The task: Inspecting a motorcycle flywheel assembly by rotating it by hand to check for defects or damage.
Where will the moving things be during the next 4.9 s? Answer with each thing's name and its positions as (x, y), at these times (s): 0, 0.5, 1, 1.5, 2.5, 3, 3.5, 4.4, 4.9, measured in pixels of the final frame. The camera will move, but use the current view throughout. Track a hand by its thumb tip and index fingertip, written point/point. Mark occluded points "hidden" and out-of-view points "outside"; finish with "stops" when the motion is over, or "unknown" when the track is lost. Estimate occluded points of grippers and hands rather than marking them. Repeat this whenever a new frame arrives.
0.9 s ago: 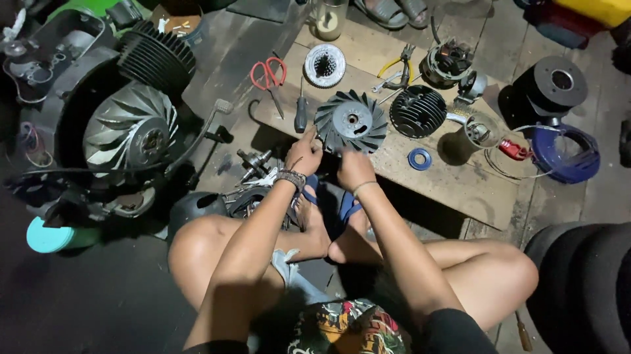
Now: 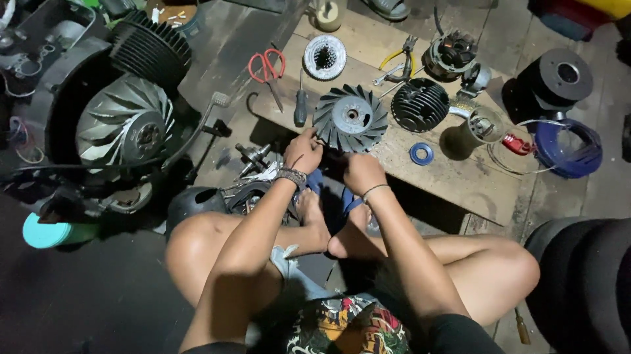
left hand: (317, 144)/(315, 130) (318, 145)/(317, 133) (319, 145)/(319, 133) (323, 143)/(322, 133) (322, 148)/(323, 140) (322, 146)/(319, 130) (319, 143)/(321, 133) (314, 141)/(316, 135) (312, 139)/(313, 132)
right hand: (345, 170)/(348, 167) (349, 166)/(354, 164) (356, 161)/(353, 152) (352, 153)/(347, 141) (349, 151)/(345, 142) (350, 152)/(349, 149) (362, 167)/(354, 154) (359, 181)/(358, 180) (348, 167)/(342, 164)

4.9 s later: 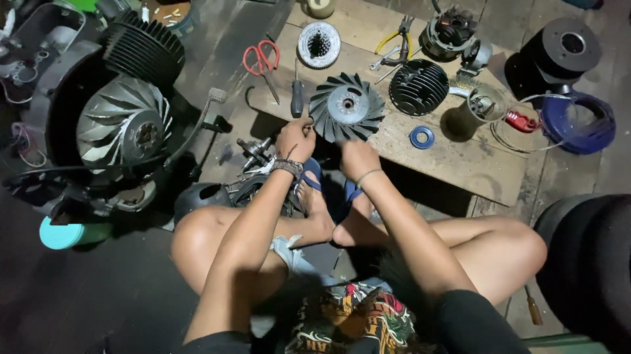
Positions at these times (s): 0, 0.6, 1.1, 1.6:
left hand: (309, 130)/(310, 122) (312, 134)/(311, 124) (314, 141)/(311, 126) (334, 150)/(320, 129)
right hand: (346, 156)/(341, 153) (343, 146)/(340, 135) (342, 158)/(337, 156) (397, 204)/(390, 187)

